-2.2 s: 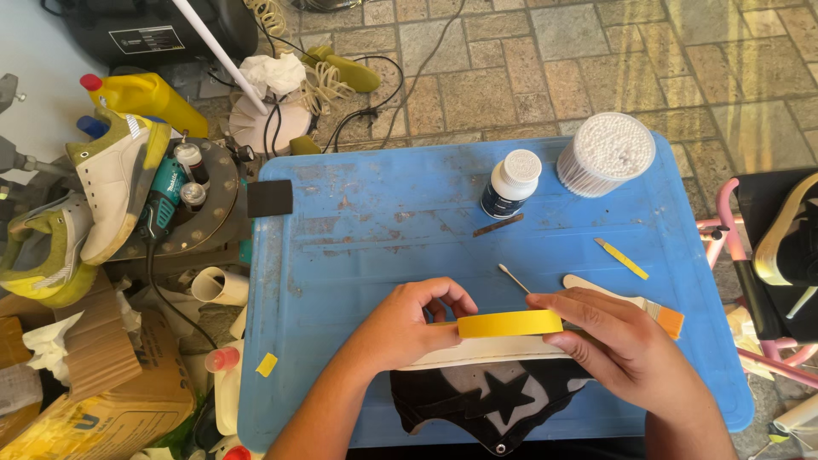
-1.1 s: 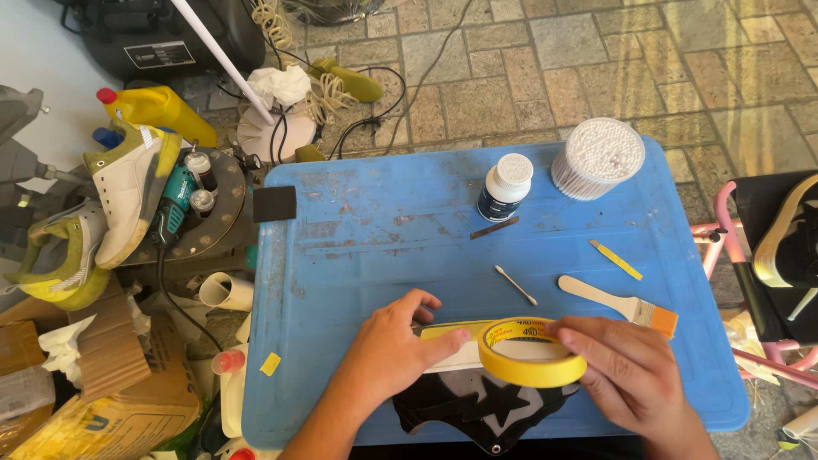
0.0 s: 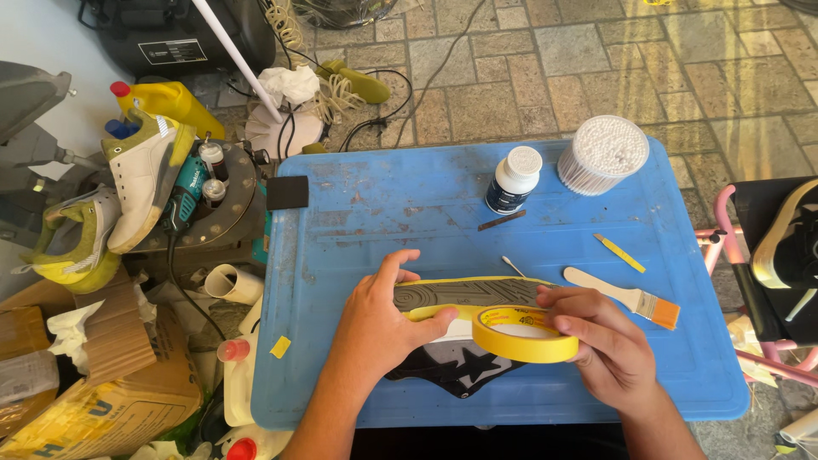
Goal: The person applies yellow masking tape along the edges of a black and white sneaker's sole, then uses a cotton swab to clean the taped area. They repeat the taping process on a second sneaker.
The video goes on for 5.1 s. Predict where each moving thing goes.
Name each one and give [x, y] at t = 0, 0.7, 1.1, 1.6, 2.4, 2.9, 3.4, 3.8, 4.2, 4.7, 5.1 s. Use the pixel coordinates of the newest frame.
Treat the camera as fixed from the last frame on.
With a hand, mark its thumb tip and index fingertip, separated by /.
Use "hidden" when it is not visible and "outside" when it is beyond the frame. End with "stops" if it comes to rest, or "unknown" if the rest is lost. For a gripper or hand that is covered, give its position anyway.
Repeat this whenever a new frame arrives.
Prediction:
yellow masking tape roll: [525, 333] [541, 338] [556, 340] [544, 309] [543, 321] [540, 322] stops
left hand: [453, 318]/[413, 255] [451, 317]/[414, 258] [448, 313]/[413, 257] [451, 304]/[437, 262] [454, 301]/[449, 294] [455, 301]/[449, 296] [456, 300]/[449, 296] stops
right hand: [562, 354]/[553, 317] [558, 313]/[590, 294] [580, 332]/[592, 308] [561, 328]/[568, 294] [562, 322]/[569, 297] [557, 322]/[563, 298] stops

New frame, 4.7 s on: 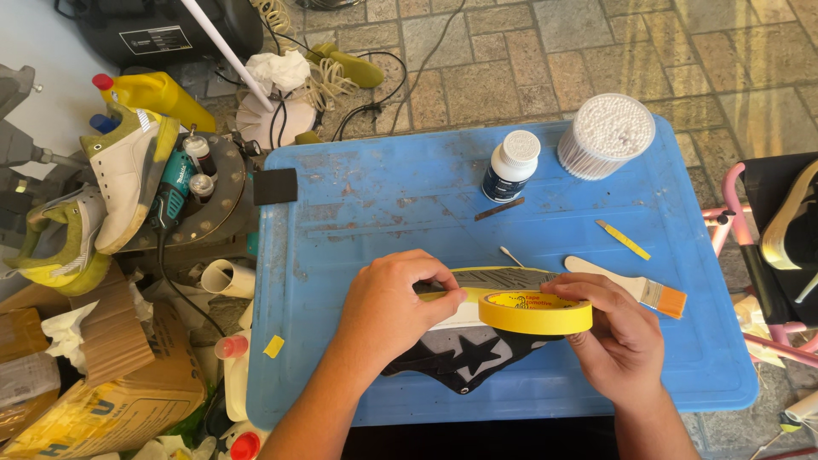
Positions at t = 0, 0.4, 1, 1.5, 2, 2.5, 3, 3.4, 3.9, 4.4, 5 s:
yellow masking tape roll: [534, 312] [537, 312] [530, 312] [531, 311] [534, 314] [534, 314] [535, 313] [536, 309] [536, 313] [545, 316] [557, 342]
left hand: [457, 293]/[448, 290] [457, 295]/[447, 293] [460, 302]/[456, 288] [468, 298]/[461, 290] [470, 300]/[461, 291] [468, 304]/[459, 299] [467, 304]/[457, 296] [475, 293]/[464, 289] [472, 298]/[460, 295] stops
right hand: [557, 316]/[558, 288] [558, 318]/[560, 289] [553, 320]/[556, 288] [553, 320]/[556, 287] [556, 321]/[560, 288] [555, 319]/[560, 288] [558, 316]/[562, 283] [555, 312]/[561, 279] [559, 313]/[564, 284] [570, 322]/[585, 299] [577, 335]/[596, 317]

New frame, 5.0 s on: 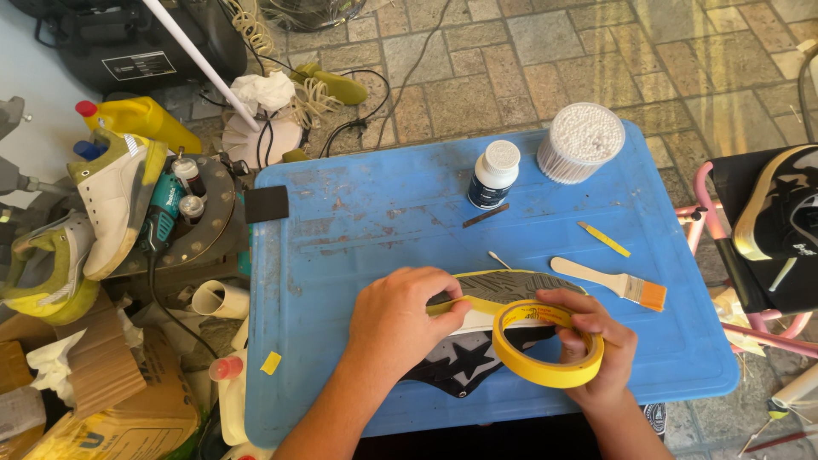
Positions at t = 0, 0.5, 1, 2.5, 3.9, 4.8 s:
yellow masking tape roll: [547, 344] [540, 318] [555, 314] [550, 308] [557, 315] [580, 302]
left hand: [467, 306]/[450, 301] [460, 300]/[445, 295] [460, 302]/[446, 300] [468, 300]/[460, 293] [478, 298]/[475, 290] [480, 298]/[476, 290]
right hand: [566, 336]/[583, 319] [540, 281]/[571, 270] [561, 272]/[554, 267] [556, 266]/[550, 260] [556, 277]/[569, 258] [582, 269]/[588, 261]

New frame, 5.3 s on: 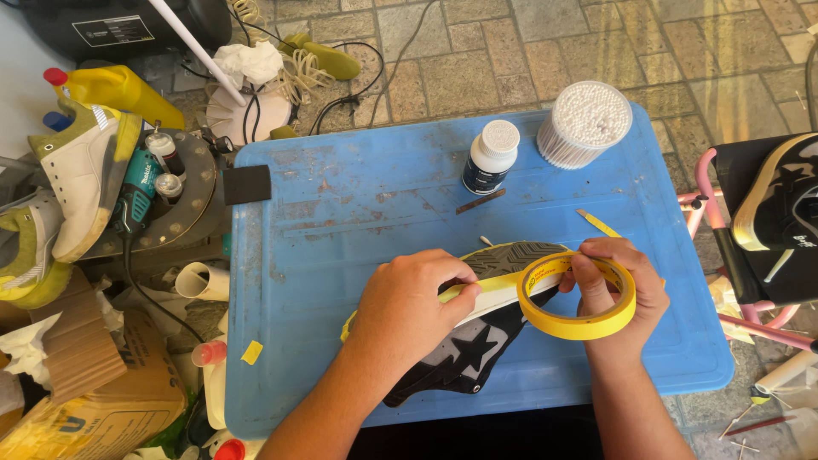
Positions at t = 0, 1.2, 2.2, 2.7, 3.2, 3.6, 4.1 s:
black and white star sneaker: [456, 323] [460, 326] [465, 334] [466, 334] [467, 334] [469, 333] [476, 335]
left hand: [475, 289]/[471, 285] [488, 288]/[481, 284] [502, 284]/[493, 282] [510, 288]/[494, 274] [514, 284]/[503, 277] [514, 286]/[503, 282] [517, 286]/[511, 276]

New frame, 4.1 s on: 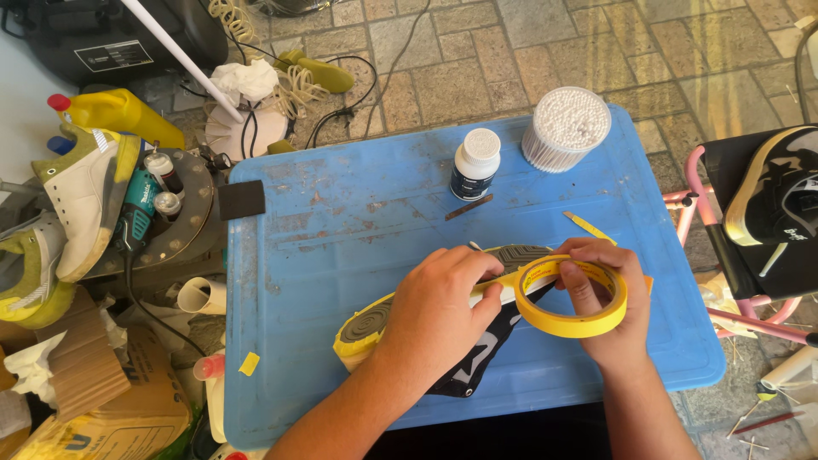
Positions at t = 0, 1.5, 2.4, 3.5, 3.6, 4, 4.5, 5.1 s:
yellow masking tape roll: [571, 295] [572, 287] [572, 312] [573, 276] [578, 276] [622, 235] [615, 217] [616, 210]
left hand: [499, 287]/[494, 278] [512, 282]/[520, 256] [512, 285]/[508, 277] [515, 298]/[514, 284] [515, 298]/[513, 286] [518, 295]/[514, 279] [500, 288]/[504, 272] [501, 287]/[500, 281]
right hand: [566, 265]/[580, 255] [553, 280]/[552, 242] [535, 282]/[549, 255] [547, 257]/[540, 260] [549, 258]/[542, 261] [594, 215]/[581, 219] [629, 201]/[639, 192] [663, 207]/[658, 175]

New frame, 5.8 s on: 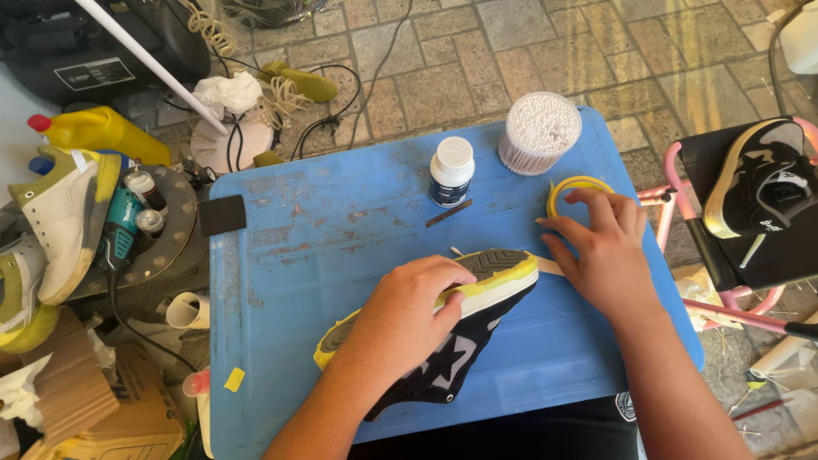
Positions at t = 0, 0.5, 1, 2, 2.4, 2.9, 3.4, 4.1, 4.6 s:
black and white star sneaker: [437, 333] [427, 330] [421, 325] [420, 324] [416, 323] [419, 327] [417, 325] [405, 331] [412, 330]
thin yellow blade tool: hidden hidden hidden hidden [501, 243] [466, 278] [460, 287] [452, 291] [448, 294]
left hand: [461, 293]/[470, 280] [424, 305]/[427, 286] [400, 303]/[409, 263] [369, 317]/[370, 296] [391, 306]/[381, 277] [414, 303]/[400, 281] [392, 309]/[392, 292] [367, 319]/[362, 303] [409, 303]/[399, 289]
right hand: [549, 243]/[546, 224] [547, 241]/[546, 230] [553, 242]/[547, 229] [551, 234]/[554, 224] [516, 243]/[510, 221] [449, 301]/[483, 288] [438, 299]/[469, 296] [431, 305]/[481, 298] [427, 306]/[473, 301]

